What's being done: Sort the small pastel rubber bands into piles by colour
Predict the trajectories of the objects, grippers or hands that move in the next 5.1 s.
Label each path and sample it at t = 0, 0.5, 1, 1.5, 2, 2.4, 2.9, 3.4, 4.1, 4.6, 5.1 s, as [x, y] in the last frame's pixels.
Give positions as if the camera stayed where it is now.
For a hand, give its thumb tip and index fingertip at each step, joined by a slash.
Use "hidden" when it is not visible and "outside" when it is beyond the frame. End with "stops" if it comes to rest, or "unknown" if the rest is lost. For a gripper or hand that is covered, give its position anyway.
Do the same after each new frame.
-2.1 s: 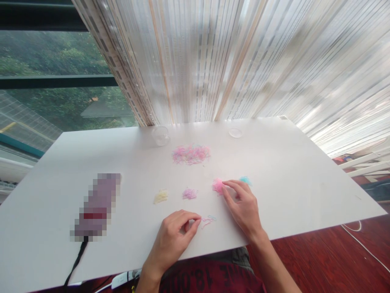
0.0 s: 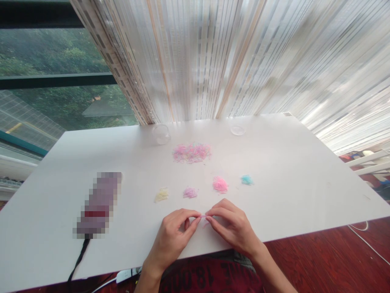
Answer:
purple rubber band: [203, 216] [187, 197] [188, 190] hidden hidden hidden hidden hidden hidden hidden hidden
pink rubber band: [207, 223] [207, 223] [207, 223] [207, 223] [207, 223] [207, 223] [207, 223] [207, 223] [207, 223] [207, 223] [215, 216]
left hand: [198, 219]/[201, 219] [184, 203]/[186, 201] [186, 193]/[187, 190] [195, 206]/[197, 191] [191, 203]/[195, 191] [198, 216]/[201, 217] [185, 189]/[189, 185] [193, 182]/[192, 187] [190, 178]/[192, 183] [201, 223]/[202, 215] [200, 216]/[202, 220]
right hand: [209, 216]/[205, 218] [214, 212]/[210, 216] [214, 213]/[211, 216] [214, 212]/[211, 216] [216, 210]/[211, 213] [219, 214]/[213, 213] [217, 214]/[212, 215] [219, 214]/[213, 215] [218, 214]/[214, 215] [219, 219]/[213, 217] [216, 215]/[215, 219]

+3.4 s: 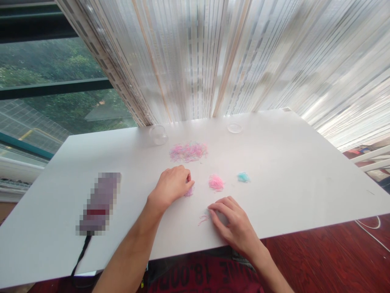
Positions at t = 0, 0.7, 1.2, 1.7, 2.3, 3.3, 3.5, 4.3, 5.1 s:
pink rubber band: [202, 221] [202, 221] [202, 221] [209, 214] [218, 205] [217, 181] hidden hidden hidden
left hand: [189, 181]/[188, 186] [185, 177]/[188, 182] [196, 221]/[197, 213] [196, 214]/[197, 218] [190, 212]/[193, 212] [190, 210]/[194, 213] [191, 210]/[194, 212] [190, 212]/[194, 213] [189, 213]/[192, 212]
right hand: [213, 212]/[208, 213] [213, 212]/[209, 213] [214, 217]/[208, 214] [212, 213]/[210, 216] [222, 204]/[219, 207] [221, 184]/[217, 184] [222, 184]/[220, 182] [201, 210]/[196, 209] [202, 210]/[200, 212]

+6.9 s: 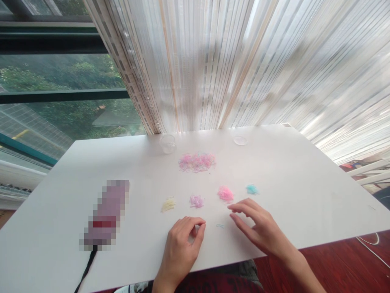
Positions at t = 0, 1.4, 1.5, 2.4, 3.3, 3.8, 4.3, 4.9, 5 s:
light blue rubber band: [220, 226] [209, 225] [209, 225] [210, 225] [209, 226] [209, 226] [237, 209] [259, 187] [259, 187]
right hand: [235, 214]/[228, 211] [216, 227]/[212, 227] [217, 227]/[212, 228] [216, 226]/[212, 228] [216, 227]/[214, 230] [216, 226]/[215, 231] [241, 211]/[239, 213] [262, 188]/[259, 190] [263, 188]/[260, 189]

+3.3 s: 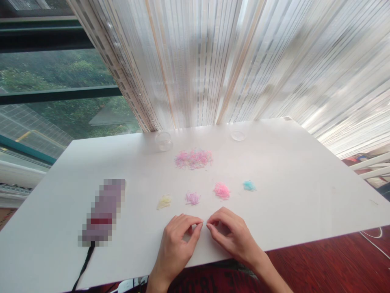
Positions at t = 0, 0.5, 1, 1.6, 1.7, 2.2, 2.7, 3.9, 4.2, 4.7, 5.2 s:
light blue rubber band: [205, 223] [205, 223] [233, 206] [256, 184] [256, 184] hidden hidden hidden hidden hidden hidden
left hand: [199, 223]/[203, 227] [198, 223]/[202, 227] [199, 224]/[202, 222] [198, 222]/[202, 225] [198, 222]/[202, 225] [197, 220]/[201, 224] [203, 161]/[207, 155] [199, 150]/[201, 152] [202, 160]/[202, 153] [198, 152]/[199, 154] [200, 160]/[201, 159]
right hand: [211, 223]/[208, 226] [211, 223]/[210, 228] [236, 208]/[234, 210] [259, 184]/[256, 186] [260, 184]/[257, 185] [242, 181]/[237, 182] [221, 162]/[218, 163] [226, 165]/[222, 166] stops

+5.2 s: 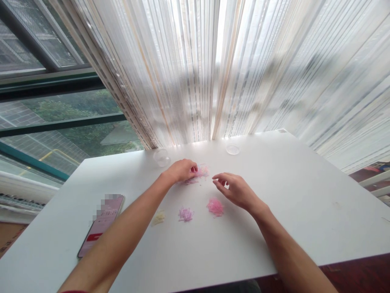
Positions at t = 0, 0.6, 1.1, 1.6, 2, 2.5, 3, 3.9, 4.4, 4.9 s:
small tangle of pink and purple rubber bands: [196, 170] [192, 167] [193, 219] [193, 250] [190, 252] [191, 248] [190, 249] [192, 245] stops
left hand: [194, 175]/[196, 174] [191, 167]/[193, 168] [190, 220]/[194, 224] [193, 250]/[198, 245] [180, 252]/[185, 250] [181, 250]/[183, 256] [188, 252]/[189, 245] [188, 246]/[193, 247] stops
right hand: [215, 182]/[212, 184] [215, 182]/[212, 184] [210, 185]/[207, 189] [207, 250]/[200, 247] [204, 253]/[198, 247] [204, 245]/[202, 251] [204, 244]/[200, 249] [199, 244]/[195, 248] stops

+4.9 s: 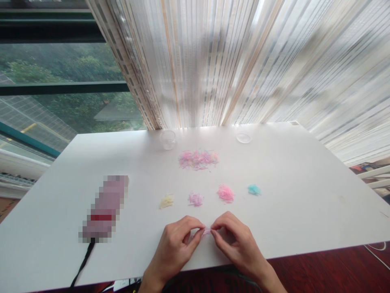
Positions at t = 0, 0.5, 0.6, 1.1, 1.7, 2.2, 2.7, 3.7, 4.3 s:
purple rubber band: hidden hidden hidden hidden hidden hidden hidden [223, 213] [201, 197]
right hand: [214, 229]/[212, 233] [215, 228]/[213, 232] [215, 229]/[212, 232] [216, 229]/[212, 231] [215, 227]/[211, 230] [214, 228]/[212, 231] [215, 227]/[212, 230] [226, 211]/[223, 214] [203, 197]/[201, 200]

